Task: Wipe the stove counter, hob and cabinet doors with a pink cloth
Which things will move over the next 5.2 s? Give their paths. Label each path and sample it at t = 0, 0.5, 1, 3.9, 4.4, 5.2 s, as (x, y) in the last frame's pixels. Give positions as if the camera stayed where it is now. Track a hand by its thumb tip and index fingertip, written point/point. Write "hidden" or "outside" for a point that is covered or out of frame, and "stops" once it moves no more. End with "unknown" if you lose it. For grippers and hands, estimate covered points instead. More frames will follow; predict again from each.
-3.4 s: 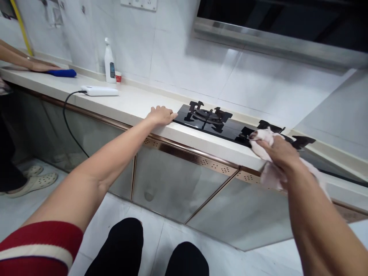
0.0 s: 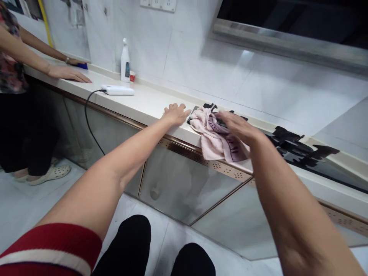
pink cloth: (217, 136) (221, 141) (221, 142) hidden hidden (192, 136)
left hand: (190, 110)/(184, 109) (220, 126)/(215, 118) (234, 136)/(223, 126) unknown

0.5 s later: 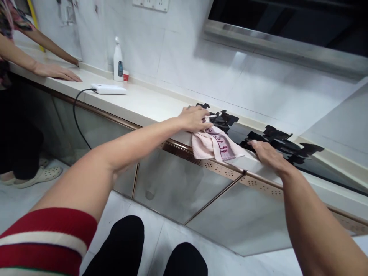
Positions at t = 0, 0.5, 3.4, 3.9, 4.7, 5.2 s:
pink cloth: (213, 141) (213, 141) hidden hidden (184, 136) (211, 148)
left hand: (211, 125)/(206, 118) (225, 135)/(214, 126) unknown

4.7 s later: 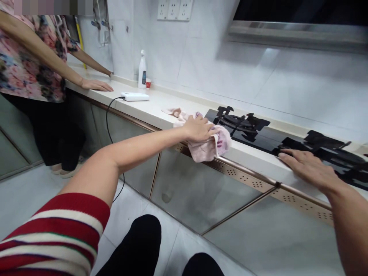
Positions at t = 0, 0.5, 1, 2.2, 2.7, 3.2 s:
pink cloth: (205, 140) (235, 153) (182, 137) (190, 143) (216, 158) (216, 154)
left hand: (219, 131)/(215, 127) (260, 174)/(263, 156) (182, 142)/(190, 127) (193, 145)/(195, 128) (222, 158)/(219, 141) (223, 157)/(219, 138)
right hand: (280, 152)/(280, 151) (283, 153)/(281, 152) (288, 157)/(281, 152) (284, 156)/(274, 154) unknown

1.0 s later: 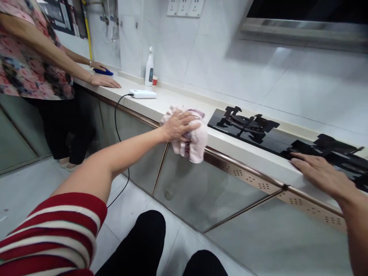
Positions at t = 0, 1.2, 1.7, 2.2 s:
pink cloth: (189, 136) (196, 141) (222, 157) (223, 153)
left hand: (189, 140)/(197, 126) (199, 144)/(203, 127) (229, 158)/(226, 141) (229, 157)/(226, 138)
right hand: (295, 159)/(288, 155) (292, 158)/(281, 156) unknown

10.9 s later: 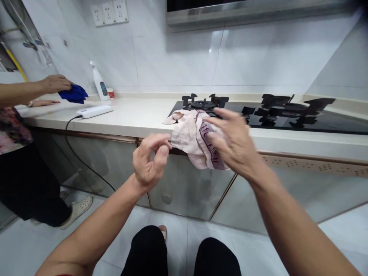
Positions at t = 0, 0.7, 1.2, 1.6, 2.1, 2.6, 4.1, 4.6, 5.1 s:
pink cloth: (197, 136) (196, 138) (264, 147) (323, 154) (232, 131) (226, 126) hidden hidden (296, 137)
left hand: (164, 151)/(169, 140) (172, 109)/(168, 116) (171, 115)/(166, 112) (168, 110)/(167, 111) (167, 110)/(165, 116) (167, 108)/(166, 114) (167, 110)/(163, 117) stops
right hand: (200, 135)/(194, 123) (185, 129)/(183, 124) unknown

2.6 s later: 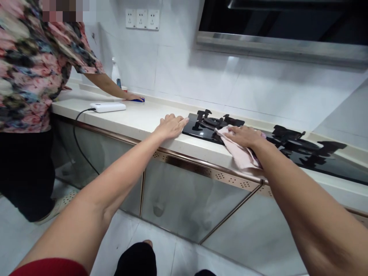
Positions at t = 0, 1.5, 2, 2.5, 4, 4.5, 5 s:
pink cloth: (240, 149) hidden hidden (318, 177) (283, 170) (358, 204) outside

